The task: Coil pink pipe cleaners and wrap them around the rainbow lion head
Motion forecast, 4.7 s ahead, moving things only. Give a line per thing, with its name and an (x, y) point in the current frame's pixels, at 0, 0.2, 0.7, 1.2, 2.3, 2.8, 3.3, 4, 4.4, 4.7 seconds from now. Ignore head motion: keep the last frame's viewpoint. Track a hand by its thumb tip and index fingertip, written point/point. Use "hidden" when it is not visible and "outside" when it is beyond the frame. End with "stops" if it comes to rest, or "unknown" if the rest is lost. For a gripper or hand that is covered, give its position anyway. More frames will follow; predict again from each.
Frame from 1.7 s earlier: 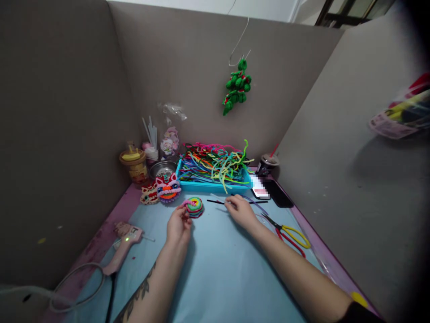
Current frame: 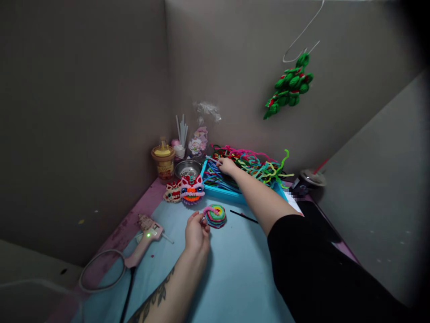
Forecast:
translucent white stick: (215, 161) (211, 160) (212, 162) (219, 158) (329, 191) (288, 258) (271, 242) (265, 239) (260, 242) (257, 244)
pink pipe cleaner: hidden hidden hidden hidden (238, 137) (214, 246) (250, 229) (258, 241) stops
left hand: (204, 214)/(197, 213) (203, 216)/(197, 213) (205, 215)/(199, 212) (205, 216)/(200, 213) (229, 220)/(228, 220) (256, 252)/(264, 246) (251, 237)/(249, 238) (258, 250)/(258, 241) stops
right hand: (220, 168)/(216, 166) (216, 168)/(212, 167) (216, 168)/(215, 168) (221, 164)/(220, 164) (282, 189)/(287, 190) (268, 257)/(268, 251) (276, 247)/(264, 238) (271, 247)/(269, 231) (265, 251)/(261, 238) (261, 251)/(265, 248)

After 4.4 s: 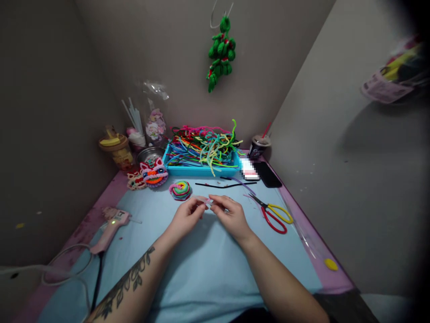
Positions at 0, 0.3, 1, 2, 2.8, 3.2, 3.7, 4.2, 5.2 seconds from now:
translucent white stick: (209, 201) (207, 203) (202, 201) (196, 198) (195, 198) (194, 198) (208, 199) (204, 204) (196, 217)
pink pipe cleaner: (206, 202) (206, 202) (203, 200) (204, 199) (206, 202) (207, 201) (207, 201) (163, 217) (171, 210)
left hand: (208, 207)/(208, 205) (208, 206)/(208, 204) (201, 203)/(205, 205) (204, 203)/(205, 204) (206, 207)/(209, 208) (205, 206)/(207, 211) (204, 208)/(205, 204) (200, 207)/(201, 208) (208, 212)/(209, 215)
right hand: (213, 206)/(209, 198) (210, 208)/(214, 205) (214, 205)/(211, 204) (212, 207)/(210, 205) (211, 207)/(208, 199) (212, 207)/(207, 203) (216, 203)/(209, 197) (212, 208)/(201, 204) (213, 211)/(211, 212)

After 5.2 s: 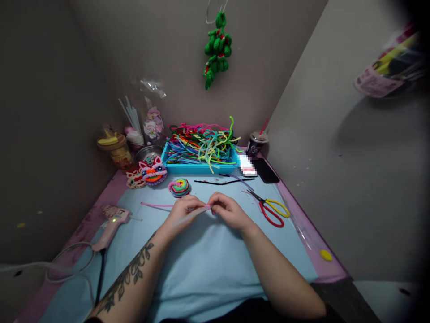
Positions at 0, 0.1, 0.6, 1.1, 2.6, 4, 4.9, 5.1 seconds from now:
translucent white stick: (195, 214) (199, 204) (198, 194) (199, 194) (200, 202) (204, 203) (200, 207) (200, 198)
pink pipe cleaner: (171, 207) (170, 208) (168, 213) (203, 199) (207, 202) (204, 203) (205, 207) (205, 199)
left hand: (207, 208)/(208, 211) (205, 206)/(207, 208) (202, 203)/(206, 203) (203, 205)/(203, 206) (198, 202)/(197, 206) (200, 203)/(198, 205) (202, 205)/(200, 210) (200, 203)/(203, 205)
right hand: (211, 207)/(209, 208) (210, 205)/(208, 204) (211, 201)/(209, 198) (215, 200)/(209, 197) (212, 203)/(210, 202) (217, 205)/(204, 204) (210, 206)/(209, 206) (209, 202)/(208, 201)

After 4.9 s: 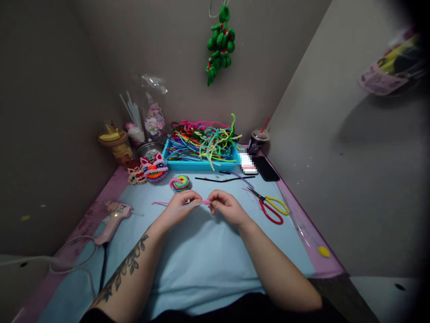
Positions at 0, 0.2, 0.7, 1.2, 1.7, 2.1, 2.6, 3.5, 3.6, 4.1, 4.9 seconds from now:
translucent white stick: (201, 203) (201, 195) (208, 192) (206, 197) (204, 208) (198, 209) (202, 191) (209, 193) (208, 193) (205, 201) (202, 201)
pink pipe cleaner: (206, 203) (206, 195) (207, 193) (205, 198) (205, 207) (208, 204) (207, 193) (207, 193) (206, 193) (204, 201) (205, 200)
left hand: (203, 201)/(201, 206) (201, 199)/(204, 201) (201, 201)/(202, 202) (200, 200)/(199, 202) (200, 203)/(200, 206) (204, 202)/(204, 205) (201, 197)/(204, 196) (201, 199)/(201, 201) (201, 199)/(200, 202) (198, 200)/(199, 201) (201, 200)/(202, 204)
right hand: (211, 202)/(209, 203) (210, 198)/(208, 197) (213, 196)/(211, 194) (217, 200)/(206, 198) (220, 205)/(206, 206) (214, 201)/(211, 203) (211, 196)/(210, 194) (218, 196)/(211, 193) (218, 197)/(210, 194) (220, 202)/(206, 200) (212, 200)/(210, 199)

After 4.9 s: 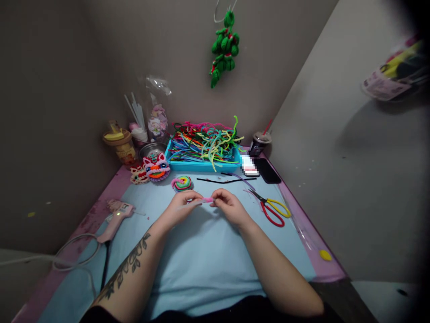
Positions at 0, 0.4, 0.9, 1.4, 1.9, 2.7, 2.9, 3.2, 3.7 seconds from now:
translucent white stick: (204, 201) (204, 192) (210, 190) (210, 197) (207, 205) (207, 194) stops
pink pipe cleaner: (207, 200) (209, 193) (210, 191) (208, 197) (207, 205) (209, 194) stops
left hand: (203, 200)/(204, 204) (203, 198)/(207, 195) (204, 201)/(207, 199) (201, 201)/(202, 202) (200, 201)/(201, 204) (202, 199)/(202, 208) (203, 198)/(203, 208) (203, 196)/(206, 202) (204, 196)/(206, 201)
right hand: (214, 200)/(212, 199) (213, 196)/(213, 194) (220, 194)/(215, 191) (224, 199)/(211, 196) (223, 203)/(209, 204) (215, 197)/(214, 195) (215, 197)/(213, 194) (221, 195)/(215, 192) (222, 198)/(212, 195)

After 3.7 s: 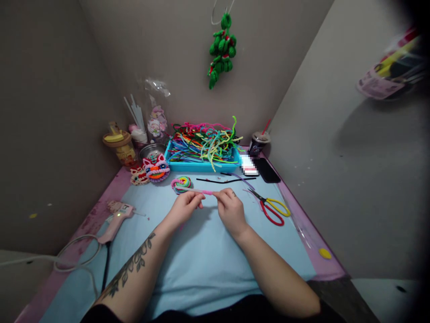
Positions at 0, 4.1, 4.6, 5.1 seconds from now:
translucent white stick: (206, 192) (196, 191) (203, 197) (204, 197)
pink pipe cleaner: (208, 193) (197, 191) (207, 198) (207, 198)
left hand: (203, 196)/(205, 201) (191, 187)/(191, 199) (200, 196)/(202, 200) (201, 197)/(203, 199)
right hand: (221, 197)/(211, 195) (209, 199)/(206, 187) (210, 203)/(207, 197) (218, 195)/(216, 198)

